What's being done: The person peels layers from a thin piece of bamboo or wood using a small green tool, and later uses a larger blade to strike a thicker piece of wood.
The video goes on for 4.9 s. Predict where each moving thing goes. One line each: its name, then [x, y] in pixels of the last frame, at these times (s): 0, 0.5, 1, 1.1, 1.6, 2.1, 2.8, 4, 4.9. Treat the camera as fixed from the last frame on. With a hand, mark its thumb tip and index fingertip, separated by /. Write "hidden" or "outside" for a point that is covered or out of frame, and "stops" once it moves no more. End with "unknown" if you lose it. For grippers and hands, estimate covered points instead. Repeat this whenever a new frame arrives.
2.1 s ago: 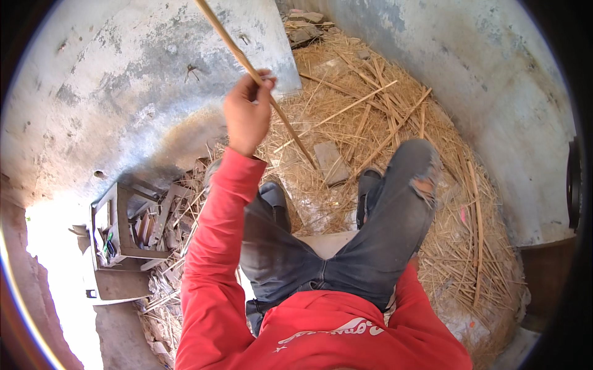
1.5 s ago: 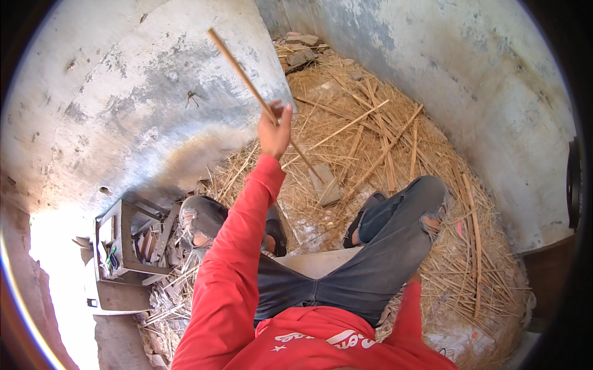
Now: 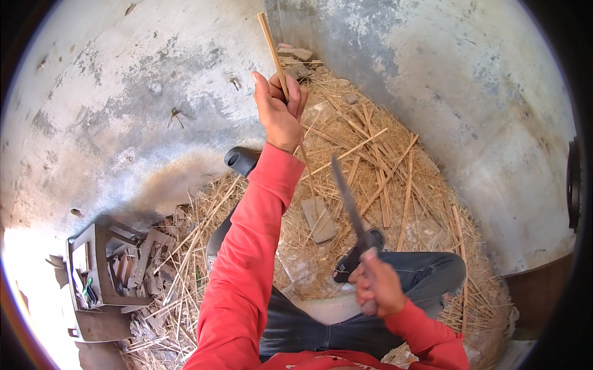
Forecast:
long flat bamboo strip: [286, 96] [297, 92] [310, 90] [314, 89] [309, 89] [303, 92] [313, 86] [302, 90] [319, 93]
machete with wooden handle: [356, 222] [372, 195] [400, 187] [474, 169] [460, 178] [410, 185] [460, 184] [345, 222] [435, 199]
left hand: [247, 73]/[290, 99] [250, 79]/[302, 92] [267, 75]/[317, 89] [270, 73]/[318, 89] [264, 73]/[311, 88] [261, 72]/[303, 91] [278, 65]/[312, 91] [262, 77]/[303, 92] [285, 78]/[321, 95]
right hand: [373, 251]/[364, 270] [390, 240]/[378, 261] [414, 236]/[394, 258] [458, 232]/[423, 249] [449, 237]/[415, 247] [416, 229]/[394, 249] [425, 240]/[393, 257] [374, 253]/[357, 277] [405, 257]/[376, 256]

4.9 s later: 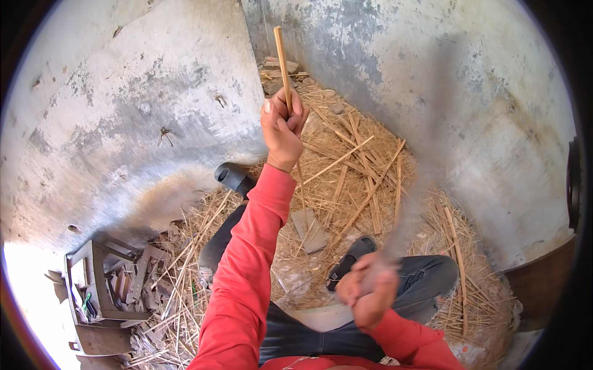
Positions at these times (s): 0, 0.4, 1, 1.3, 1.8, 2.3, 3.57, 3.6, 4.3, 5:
long flat bamboo strip: [290, 110] [273, 114] [259, 123] [257, 123] [260, 119] [273, 117] [272, 118] [269, 119] [254, 124] [260, 126]
machete with wooden handle: [412, 203] [440, 184] [419, 192] [396, 201] [450, 175] [442, 174] [329, 242] [318, 243] [364, 215] [449, 180]
left hand: [256, 99]/[294, 111] [237, 99]/[277, 112] [237, 92]/[256, 122] [240, 93]/[261, 121] [254, 90]/[268, 116] [269, 89]/[281, 112] [256, 91]/[272, 122] [256, 92]/[271, 123] [236, 96]/[254, 129] [244, 98]/[262, 132]
right hand: [385, 262]/[356, 263] [426, 247]/[386, 241] [419, 235]/[393, 245] [393, 250]/[366, 263] [427, 242]/[383, 249] [398, 250]/[369, 262] [353, 268]/[341, 284] [347, 272]/[338, 289] [381, 250]/[364, 270] [425, 244]/[397, 256]

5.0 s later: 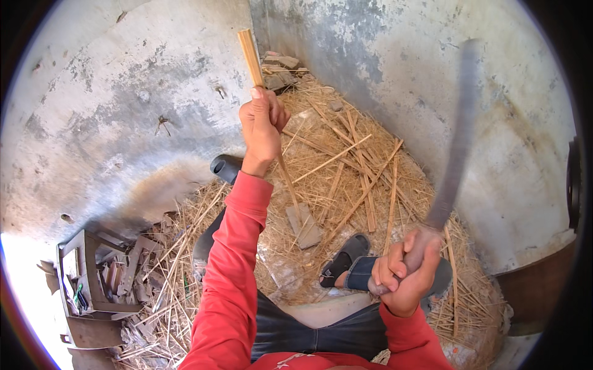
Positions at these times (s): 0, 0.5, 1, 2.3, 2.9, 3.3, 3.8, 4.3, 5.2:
long flat bamboo strip: [267, 115] [265, 116] [255, 118] [271, 113] [271, 111] [274, 111] [267, 112] [271, 112] [288, 109]
machete with wooden handle: [452, 180] [403, 188] [367, 204] [478, 196] [470, 206] [392, 189] [349, 223] [327, 249] [331, 233]
left hand: [253, 85]/[269, 121] [251, 89]/[266, 122] [232, 88]/[254, 120] [257, 85]/[272, 120] [260, 82]/[274, 115] [263, 82]/[277, 115] [256, 82]/[269, 115] [260, 83]/[272, 118] [278, 77]/[289, 110]
right hand: [426, 243]/[397, 253] [393, 245]/[372, 260] [371, 247]/[360, 264] [433, 253]/[402, 257] [415, 263]/[382, 266] [399, 237]/[374, 256] [361, 251]/[348, 270] [332, 265]/[326, 282] [338, 257]/[331, 271]

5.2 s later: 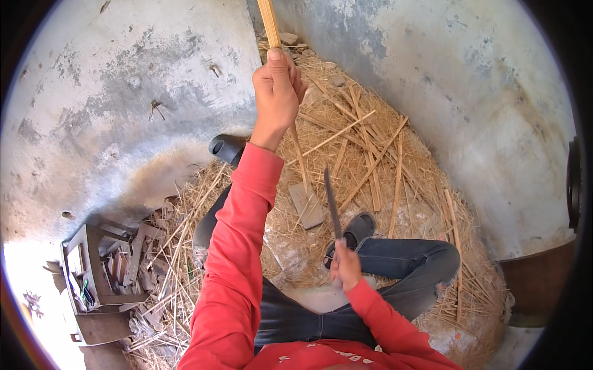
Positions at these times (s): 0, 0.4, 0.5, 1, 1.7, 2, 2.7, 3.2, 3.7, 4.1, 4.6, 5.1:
long flat bamboo strip: [283, 83] [273, 87] [275, 84] [270, 118] [246, 141] [232, 125] [176, 170] [227, 148] [291, 121] [303, 123] [274, 120] [301, 124]
machete with wooden handle: [335, 215] [489, 155] [387, 191] [381, 148] [347, 234] [334, 236] [374, 207] [342, 189] [316, 62] [329, 61] [306, 62] [331, 60]
left hand: [270, 48]/[285, 84] [263, 54]/[278, 85] [262, 49]/[277, 83] [259, 91]/[271, 115] [278, 159]/[280, 156] [266, 146]/[273, 141] [263, 156]/[259, 153] [284, 191]/[281, 192] [320, 191]/[317, 192] [313, 220]/[311, 219] [270, 91]/[253, 68] [158, 107]/[141, 93]
right hand: [342, 240]/[334, 255] [437, 195]/[403, 187] [365, 222]/[351, 230] [381, 185]/[366, 202] [348, 266]/[343, 279] [338, 271]/[334, 284] [345, 253]/[350, 262] [321, 249]/[332, 250] [275, 159]/[298, 146] [286, 148]/[308, 143] [271, 150]/[294, 147] [283, 147]/[306, 148]

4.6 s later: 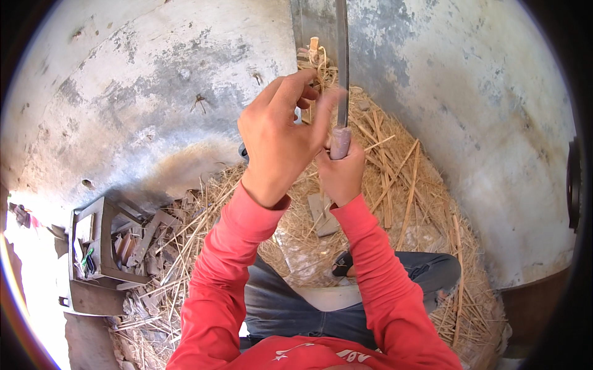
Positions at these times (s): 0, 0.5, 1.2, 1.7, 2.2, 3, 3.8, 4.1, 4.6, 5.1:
long flat bamboo strip: [317, 116] [334, 126] [318, 132] [283, 127] [303, 122] [311, 119] [298, 128] [298, 127] [289, 130] [261, 145]
machete with wooden handle: [343, 79] [361, 79] [356, 106] [354, 198] [415, 160] [338, 235] [344, 213] [333, 248] [333, 240] [356, 215]
left hand: [322, 90]/[314, 73] [215, 95]/[202, 81] [324, 156]/[327, 156] [275, 128]/[291, 144] [298, 124]/[310, 139] [311, 124]/[319, 136] [302, 132]/[311, 142] [302, 132]/[309, 142] [294, 134]/[303, 143] [269, 147]/[279, 154]
right hand: [308, 143]/[326, 144] [318, 142]/[335, 146] [335, 156]/[345, 167] [358, 230]/[349, 248] [399, 207]/[372, 217] [338, 249]/[332, 264] [344, 243]/[337, 258] [336, 261]/[332, 274] [335, 260]/[329, 272] [348, 245]/[342, 257]

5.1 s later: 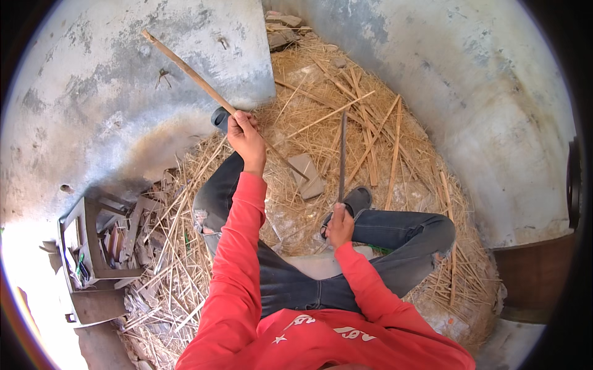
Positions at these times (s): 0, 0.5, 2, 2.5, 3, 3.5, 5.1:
long flat bamboo strip: [233, 110] [249, 99] [259, 78] [256, 80] [248, 77] [235, 84] [287, 192]
machete with wooden handle: [342, 176] [334, 166] [316, 148] [312, 166] [312, 183] [322, 192] [410, 260]
left hand: [241, 111]/[253, 117] [258, 100]/[269, 108] [261, 72]/[270, 85] [257, 72]/[266, 87] [249, 74]/[258, 89] [236, 81]/[248, 93] [186, 283]/[188, 267]
right hand: [337, 208]/[331, 220] [338, 192]/[334, 210] [325, 176]/[318, 194] [319, 192]/[314, 209] [318, 204]/[317, 217] [320, 210]/[319, 222] [390, 271]/[401, 271]

